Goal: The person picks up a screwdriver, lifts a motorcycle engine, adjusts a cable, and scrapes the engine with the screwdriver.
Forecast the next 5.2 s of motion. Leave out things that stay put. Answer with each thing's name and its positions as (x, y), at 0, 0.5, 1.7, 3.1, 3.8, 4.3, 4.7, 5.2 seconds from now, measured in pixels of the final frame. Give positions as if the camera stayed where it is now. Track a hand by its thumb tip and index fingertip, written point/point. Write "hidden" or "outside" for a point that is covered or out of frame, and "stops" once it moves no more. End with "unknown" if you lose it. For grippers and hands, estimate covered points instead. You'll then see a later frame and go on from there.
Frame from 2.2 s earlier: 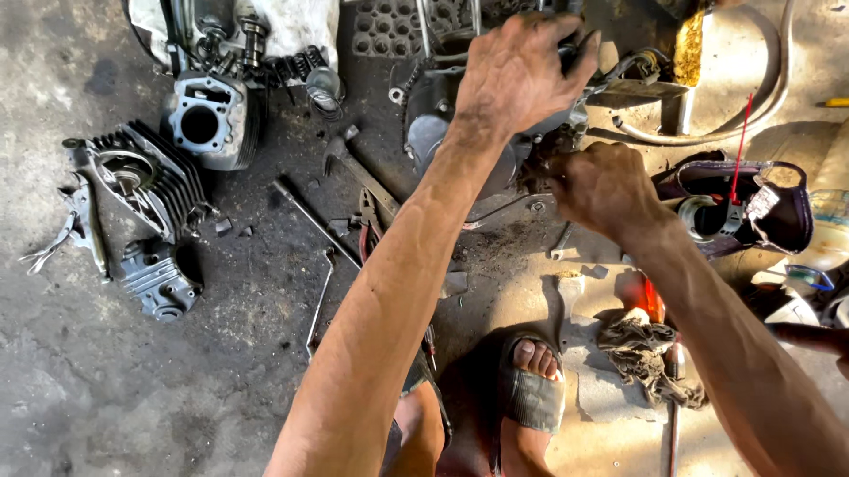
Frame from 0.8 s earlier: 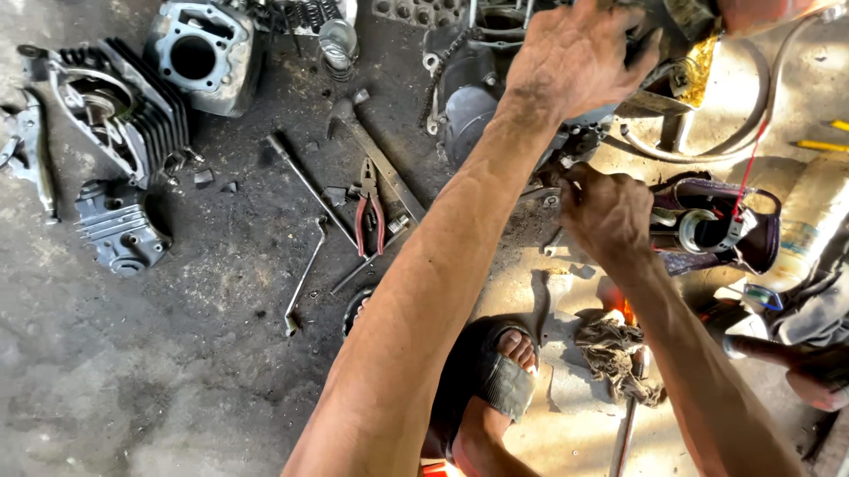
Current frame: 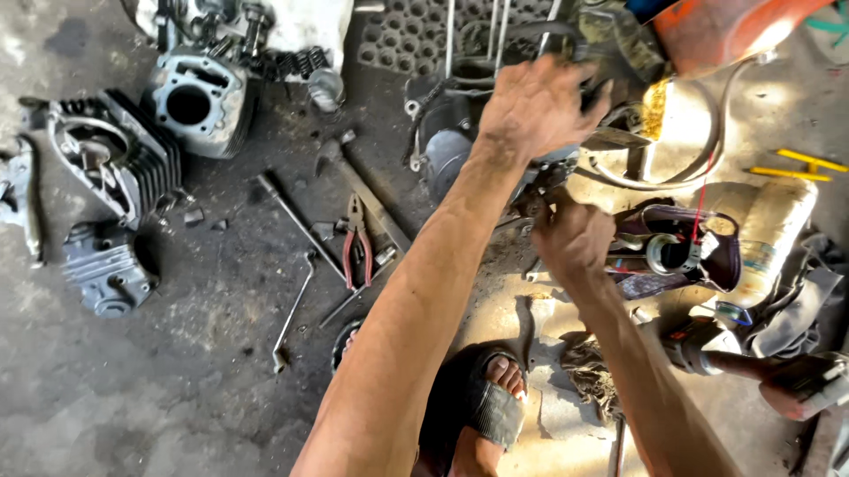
motorcycle engine crankcase: (491, 139) (492, 139) (497, 140) (496, 142) (507, 142) (519, 160) (538, 158) (556, 160)
left hand: (615, 90)/(600, 65) (608, 94)/(586, 73) (611, 94)/(590, 73) (604, 92)/(584, 77) (605, 86)/(578, 94) (600, 91)/(590, 86) (604, 85)/(592, 80) (606, 93)/(601, 93)
right hand: (540, 194)/(547, 206) (524, 206)/(539, 171) (539, 201)/(539, 212) (533, 209)/(542, 212) (525, 201)/(531, 208) (534, 202)/(537, 196) (535, 208)/(531, 209) (527, 206)/(527, 212)

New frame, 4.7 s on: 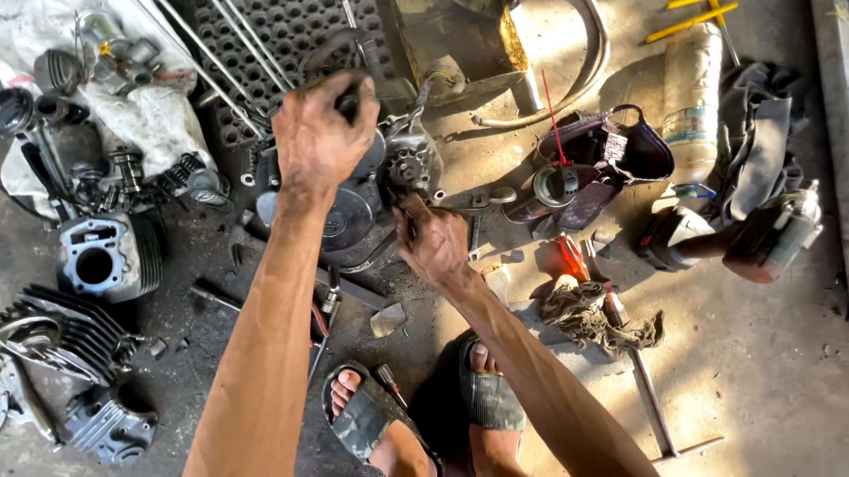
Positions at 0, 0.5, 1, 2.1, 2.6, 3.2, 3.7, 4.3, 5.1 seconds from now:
motorcycle engine crankcase: (356, 172) (367, 167) (364, 166) (349, 181) (350, 176) (353, 181) (358, 182) (362, 173) (379, 157)
left hand: (363, 82)/(361, 78) (367, 89)/(372, 87) (365, 82)/(373, 83) (366, 87)/(367, 89) (360, 85)/(363, 91) (367, 84)/(366, 85) (367, 87)/(368, 90) (368, 88)/(374, 93) (366, 81)/(375, 87)
right hand: (400, 208)/(403, 209) (394, 210)/(400, 214) (404, 185)/(399, 192) (408, 153)/(411, 160) (410, 161)/(405, 157) (401, 151)/(401, 154) (412, 155)/(405, 151) (399, 174)/(386, 179) (378, 166)/(365, 195)

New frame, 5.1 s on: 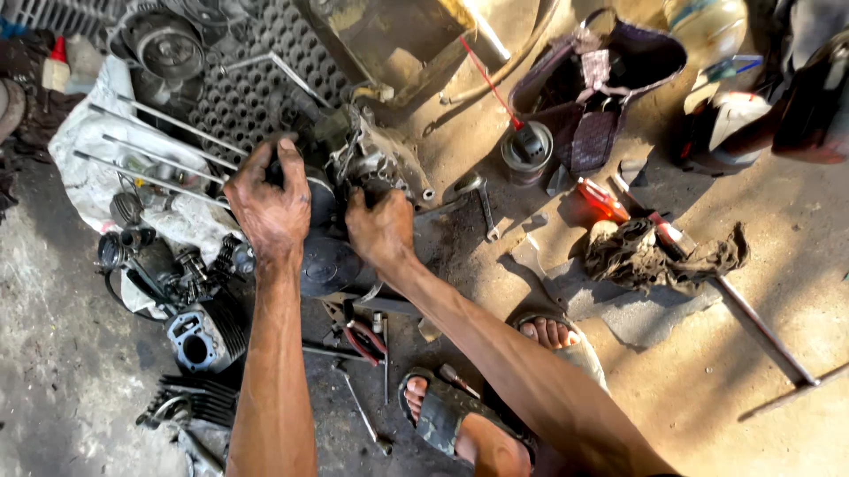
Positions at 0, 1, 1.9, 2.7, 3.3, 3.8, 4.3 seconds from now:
right hand: (342, 201)/(346, 229) (355, 198)/(357, 230) (350, 193)/(357, 221) (346, 190)/(347, 223) (350, 211)/(355, 240) (356, 225)/(361, 254) (355, 229)/(363, 247)

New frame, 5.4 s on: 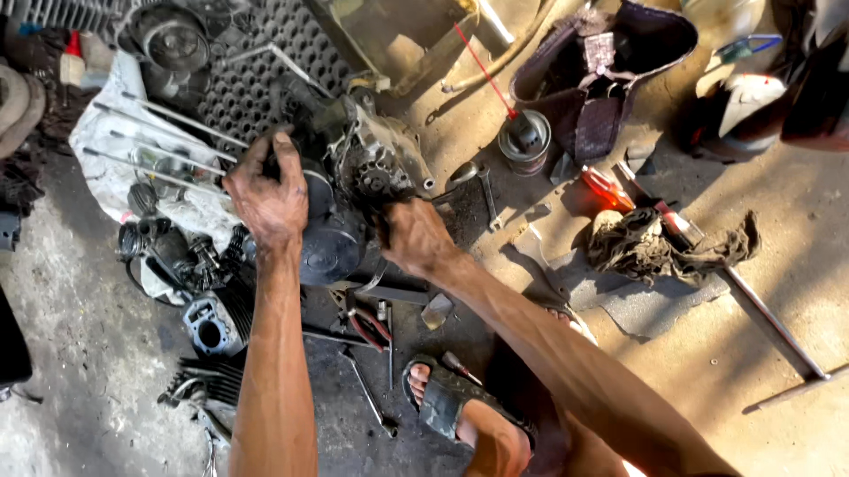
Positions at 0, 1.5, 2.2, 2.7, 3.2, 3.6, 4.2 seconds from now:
motorcycle engine crankcase: (332, 189) (328, 198) (329, 196) (319, 200) (304, 205) (303, 216) (296, 226)
small screwdriver: hidden hidden hidden (483, 256) (482, 267) (368, 165) (372, 162)
left hand: (278, 137)/(291, 128) (280, 137)/(292, 129) (279, 142)/(292, 134) (277, 140)/(288, 135) (267, 144)/(275, 132) (271, 146)/(282, 143) (272, 148)/(283, 150)
right hand: (367, 229)/(383, 243) (356, 211)/(366, 233) (356, 218)/(377, 234) (486, 266)/(480, 256) (481, 279)/(479, 265) (352, 171)/(358, 169) (349, 168)/(366, 165)

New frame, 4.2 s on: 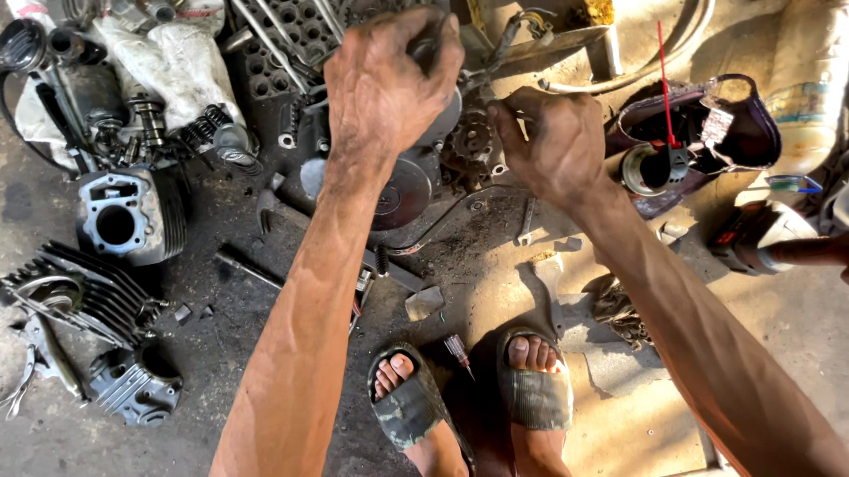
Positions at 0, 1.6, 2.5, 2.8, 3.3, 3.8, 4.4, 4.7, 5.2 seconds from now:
motorcycle engine crankcase: (405, 139) hidden (439, 134) (445, 128) (443, 130) (444, 125) (441, 123) (443, 132) (455, 138)
right hand: (487, 105)/(492, 113) (494, 112)/(494, 123) (470, 137)/(447, 158) (472, 138)/(450, 156) (461, 148)/(458, 144) (468, 144)/(460, 156) (469, 131)/(450, 154) (471, 138)/(455, 145) (460, 140)/(443, 168)

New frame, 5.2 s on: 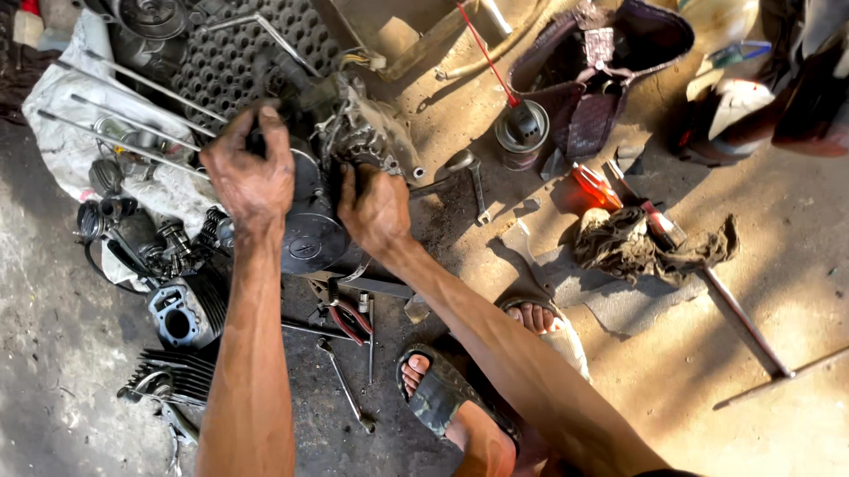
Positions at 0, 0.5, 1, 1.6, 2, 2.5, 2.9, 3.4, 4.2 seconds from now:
right hand: (338, 172)/(344, 197) (338, 179)/(340, 205) (345, 159)/(340, 184) (332, 165)/(326, 196) (336, 157)/(319, 192) (334, 157)/(325, 189) (337, 151)/(328, 182) (347, 142)/(345, 176) (355, 138)/(358, 155)

